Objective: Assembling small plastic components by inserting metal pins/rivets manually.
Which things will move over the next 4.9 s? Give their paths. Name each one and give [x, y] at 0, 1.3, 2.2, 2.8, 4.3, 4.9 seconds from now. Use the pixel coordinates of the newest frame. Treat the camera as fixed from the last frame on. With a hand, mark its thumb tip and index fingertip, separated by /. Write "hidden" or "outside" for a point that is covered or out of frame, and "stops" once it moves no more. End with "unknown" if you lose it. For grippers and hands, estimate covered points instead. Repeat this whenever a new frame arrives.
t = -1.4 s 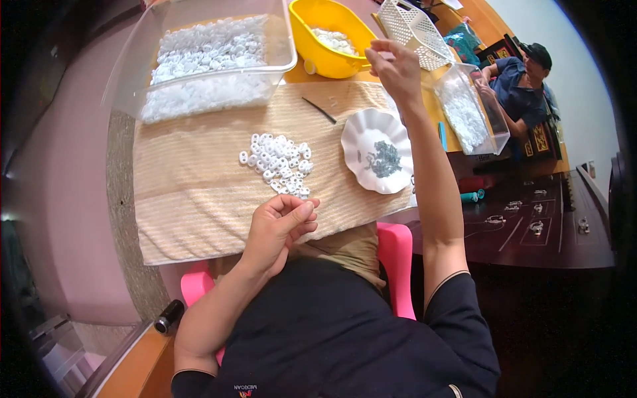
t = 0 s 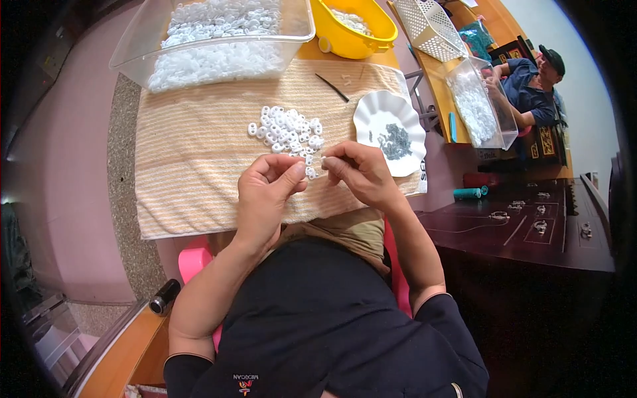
small white plastic insert: [324, 160] [324, 185] [322, 186] [322, 186] [331, 185] hidden
left hand: [300, 165]/[297, 162] [325, 191]/[324, 178] [324, 191]/[321, 182] [324, 191]/[321, 183] [326, 185]/[334, 187] [324, 182]/[330, 185]
right hand: [328, 164]/[325, 161] [377, 146]/[377, 138] [380, 144]/[378, 140] [386, 149]/[380, 145] [340, 192]/[337, 187] [337, 185]/[338, 178]

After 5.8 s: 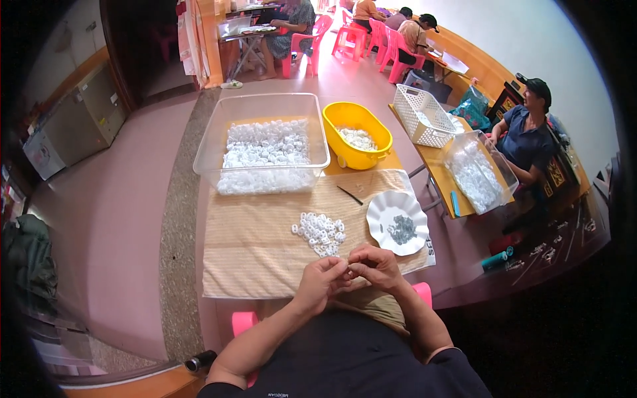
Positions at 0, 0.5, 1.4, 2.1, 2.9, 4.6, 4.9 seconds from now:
right hand: [353, 267]/[350, 264] [352, 262]/[349, 262] [351, 263]/[349, 259] [367, 251]/[366, 248] [400, 233]/[401, 229] [355, 263]/[353, 265] [353, 269]/[353, 271]

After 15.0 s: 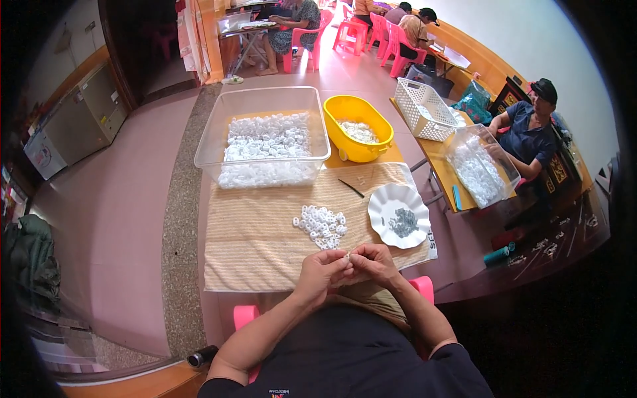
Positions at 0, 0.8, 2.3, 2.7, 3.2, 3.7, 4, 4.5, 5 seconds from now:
right hand: [353, 256]/[350, 260] [353, 256]/[349, 258] [352, 369]/[343, 357] [352, 225]/[348, 214] [347, 220]/[350, 217] [342, 222]/[344, 219] [347, 225]/[346, 217] [355, 238]/[353, 231] [357, 246]/[353, 237]

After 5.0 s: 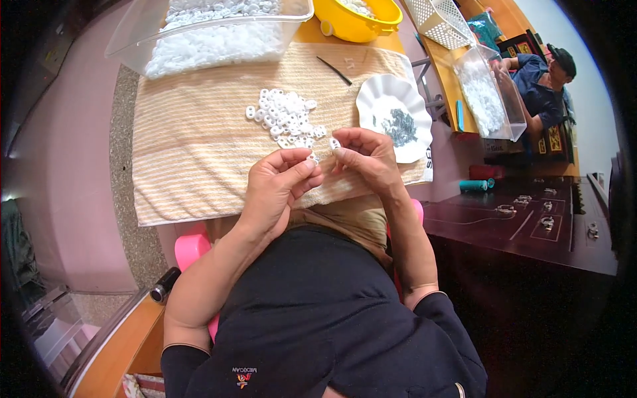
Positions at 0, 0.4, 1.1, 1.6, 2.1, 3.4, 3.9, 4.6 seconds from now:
small white plastic insert: [314, 158] [314, 159] [314, 158] [314, 159] [313, 159] [316, 163] [318, 166] [322, 171]
white oval plastic shell: [334, 144] [335, 143] [338, 146] hidden hidden [326, 160] [325, 163] hidden
right hand: [339, 151]/[333, 137] [340, 151]/[333, 137] [343, 150]/[341, 142] [342, 152]/[335, 143] [339, 159]/[333, 146] [329, 169]/[322, 151] [328, 170]/[321, 154] unknown

